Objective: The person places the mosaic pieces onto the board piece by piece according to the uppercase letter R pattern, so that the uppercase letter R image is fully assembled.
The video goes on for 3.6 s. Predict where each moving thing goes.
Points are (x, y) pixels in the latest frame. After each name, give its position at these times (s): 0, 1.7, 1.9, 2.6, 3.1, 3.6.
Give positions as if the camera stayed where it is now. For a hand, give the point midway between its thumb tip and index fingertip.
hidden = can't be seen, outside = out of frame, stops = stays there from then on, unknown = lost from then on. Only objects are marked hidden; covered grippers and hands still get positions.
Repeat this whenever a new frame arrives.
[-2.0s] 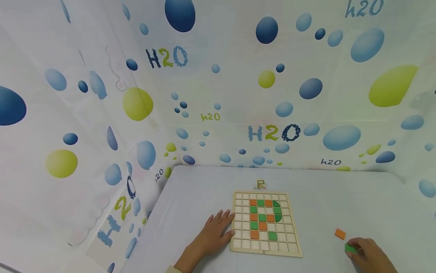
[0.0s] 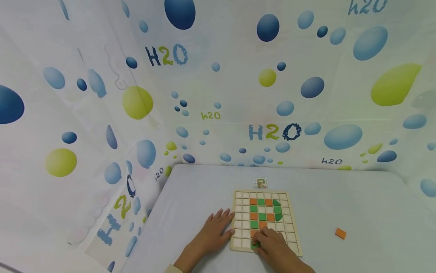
orange square mosaic tile: (341, 234) (341, 234) (336, 232) (324, 228) (305, 232) hidden
right hand: (248, 249) (334, 233) (331, 233) (315, 227) (296, 232) unknown

